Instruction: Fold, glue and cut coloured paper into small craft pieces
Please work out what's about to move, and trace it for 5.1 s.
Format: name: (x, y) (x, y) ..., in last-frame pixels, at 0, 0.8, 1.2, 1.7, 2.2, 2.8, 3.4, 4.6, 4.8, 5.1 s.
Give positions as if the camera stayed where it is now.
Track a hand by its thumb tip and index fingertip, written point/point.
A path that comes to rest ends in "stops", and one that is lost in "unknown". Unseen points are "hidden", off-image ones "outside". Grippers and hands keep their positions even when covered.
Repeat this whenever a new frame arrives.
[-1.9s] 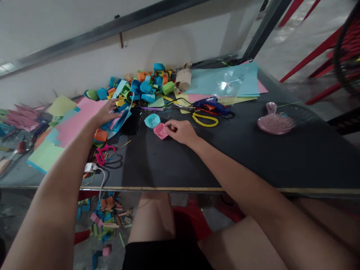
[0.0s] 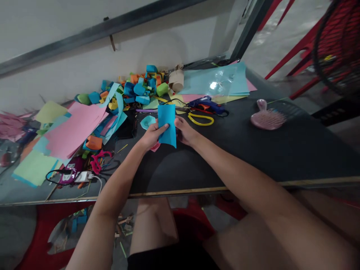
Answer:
blue paper strip: (167, 124) (164, 119) (163, 119) (169, 125) (171, 124) (163, 119) (171, 118) (170, 119) (171, 116) (163, 111)
left hand: (171, 125)/(169, 130) (172, 127)/(170, 126) (171, 127)/(169, 127) (176, 136)/(173, 136) (176, 134)/(173, 135) (170, 128)/(167, 132) (173, 131)/(171, 134) (171, 134)/(170, 138) (172, 133)/(169, 138) (169, 128)/(167, 134)
right hand: (172, 120)/(161, 123) (183, 103)/(176, 114) (180, 103)/(179, 122) (166, 115)/(168, 119) (169, 112)/(169, 118) (161, 121)/(164, 124) (176, 106)/(179, 120) (173, 109)/(177, 119) (177, 105)/(176, 117) (181, 105)/(174, 109)

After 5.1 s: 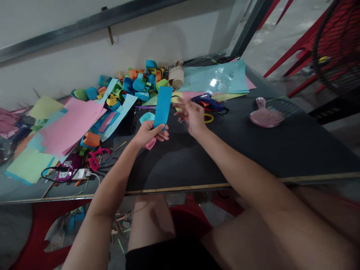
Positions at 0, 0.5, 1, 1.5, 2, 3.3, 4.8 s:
blue paper strip: (163, 107) (164, 103) (151, 115) (158, 114) (160, 114) (169, 124) (168, 124)
left hand: (169, 125)/(166, 130) (172, 127)/(169, 131) (152, 111)/(154, 118) (158, 122)/(158, 122) (176, 135)/(179, 128) (164, 133)/(164, 132) (170, 137)/(168, 132)
right hand: (181, 102)/(174, 106) (162, 115)/(166, 122) (155, 128)/(162, 132) (166, 119)/(159, 115) (172, 114)/(171, 116) (176, 130)/(172, 131) (178, 123)/(177, 125)

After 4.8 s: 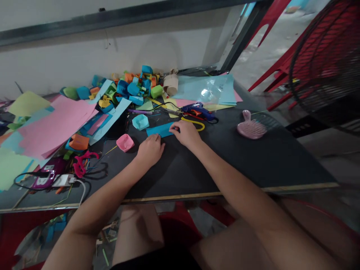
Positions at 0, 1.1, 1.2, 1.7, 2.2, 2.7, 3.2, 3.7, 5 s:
blue paper strip: (161, 130) (167, 140) (172, 141) (170, 140) (170, 139) (169, 137) (166, 133) (157, 131) (165, 134)
left hand: (163, 144)/(161, 138) (165, 143)/(160, 134) (167, 144)/(165, 134) (169, 148)/(165, 143) (162, 144)/(163, 142) (158, 138)/(160, 140) (156, 140)/(159, 139) (154, 137)/(155, 135) (155, 134)/(157, 131)
right hand: (171, 130)/(171, 131) (175, 164)/(166, 161) (178, 162)/(165, 158) (175, 145)/(172, 144) (176, 139)/(173, 141) (176, 136)/(179, 138) (172, 129)/(170, 129) (160, 138)/(156, 134) (172, 132)/(170, 132)

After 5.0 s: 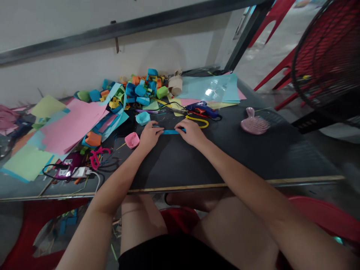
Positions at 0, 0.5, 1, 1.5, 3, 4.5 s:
blue paper strip: (170, 131) (171, 137) (173, 132) (173, 134) (171, 135) (165, 126)
left hand: (161, 131)/(163, 129) (166, 136)/(167, 132) (166, 132)/(170, 131) (162, 135)/(169, 132) (166, 139)/(165, 137) (167, 128)/(164, 129)
right hand: (176, 129)/(174, 130) (175, 134)/(174, 136) (176, 131)/(174, 132) (172, 135)/(170, 136) (170, 136)/(167, 133) (169, 129)/(169, 135)

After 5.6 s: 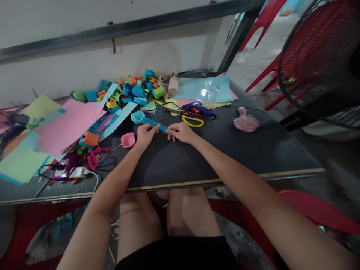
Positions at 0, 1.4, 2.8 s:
blue paper strip: (155, 124) (166, 128) (165, 126)
left hand: (160, 124)/(158, 127) (161, 125)/(166, 119) (160, 124)/(163, 117)
right hand: (164, 132)/(165, 135) (161, 126)/(164, 131) (162, 129)/(162, 129)

